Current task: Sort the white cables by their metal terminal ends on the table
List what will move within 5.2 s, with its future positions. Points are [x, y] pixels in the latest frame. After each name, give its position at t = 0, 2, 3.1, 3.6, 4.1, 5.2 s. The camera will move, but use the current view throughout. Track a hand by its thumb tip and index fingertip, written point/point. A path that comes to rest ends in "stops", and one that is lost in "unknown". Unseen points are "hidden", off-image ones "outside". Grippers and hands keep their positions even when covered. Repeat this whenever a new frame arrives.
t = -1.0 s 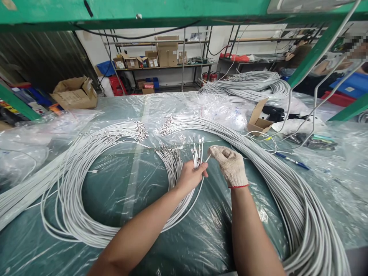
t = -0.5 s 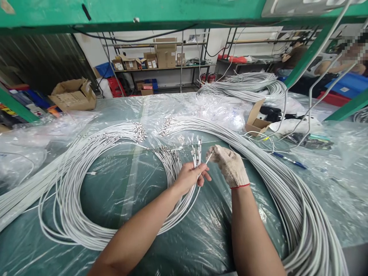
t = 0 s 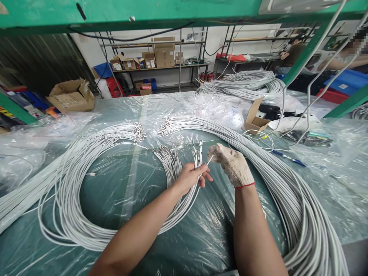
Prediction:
left hand: [209, 166]/[209, 174] [204, 172]/[207, 170] [208, 166]/[206, 172] [206, 166]/[205, 170] [207, 166]/[207, 172] [212, 169]/[212, 174]
right hand: [214, 147]/[211, 154] [217, 152]/[217, 159] [206, 152]/[207, 162] [206, 151]/[205, 160] [204, 152]/[206, 161] [214, 145]/[212, 154]

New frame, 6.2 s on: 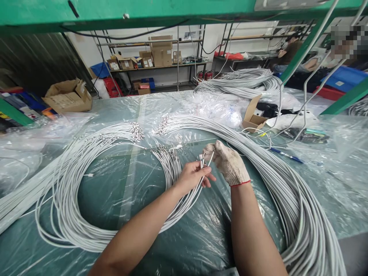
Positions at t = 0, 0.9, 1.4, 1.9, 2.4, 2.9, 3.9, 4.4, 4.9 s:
left hand: [213, 168]/[209, 173] [210, 167]/[207, 172] [204, 174]/[205, 174] [201, 174]/[199, 172] [207, 172]/[201, 173] [203, 168]/[205, 173] [201, 166]/[204, 174] [200, 167]/[199, 171] [202, 168]/[200, 173]

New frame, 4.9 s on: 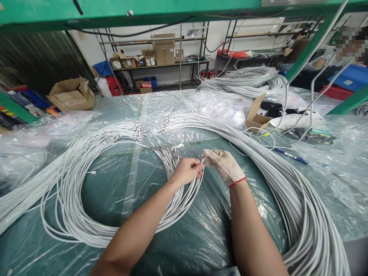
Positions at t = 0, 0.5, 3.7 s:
left hand: [203, 167]/[202, 172] [198, 156]/[196, 158] [41, 188]/[38, 187]

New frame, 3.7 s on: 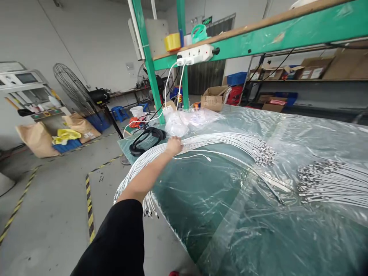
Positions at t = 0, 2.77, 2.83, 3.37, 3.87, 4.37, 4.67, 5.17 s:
curved bundle of white cables: [173, 147] [203, 191] [203, 191] [211, 188] [246, 205] [234, 195] [223, 190] [223, 189]
left hand: [187, 148]/[184, 146] [223, 152]/[218, 146] [247, 173]/[241, 169] outside outside outside outside outside

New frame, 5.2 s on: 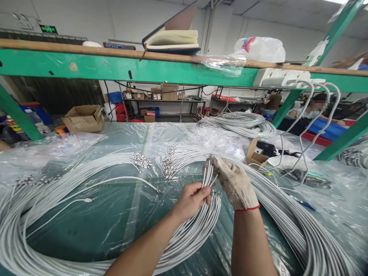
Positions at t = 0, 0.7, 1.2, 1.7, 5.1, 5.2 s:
curved bundle of white cables: [66, 268] [70, 265] [67, 267] [66, 269] [80, 266] [80, 267]
left hand: [213, 186]/[208, 200] [210, 184]/[205, 191] [208, 182]/[203, 190] [212, 187]/[207, 192] [210, 187]/[215, 190] [211, 188]/[212, 192]
right hand: [216, 159]/[210, 167] [222, 154]/[212, 163] [213, 160]/[208, 164] [214, 158]/[210, 170] unknown

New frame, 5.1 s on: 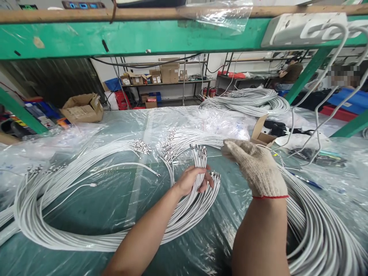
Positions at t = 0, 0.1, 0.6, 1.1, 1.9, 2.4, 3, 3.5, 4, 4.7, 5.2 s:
left hand: [206, 170]/[211, 173] [207, 171]/[209, 175] [209, 167]/[208, 175] [211, 168]/[207, 172] [216, 174]/[213, 181] [218, 175]/[216, 180] [220, 176]/[215, 181] [223, 181]/[216, 190] [216, 173]/[212, 178] unknown

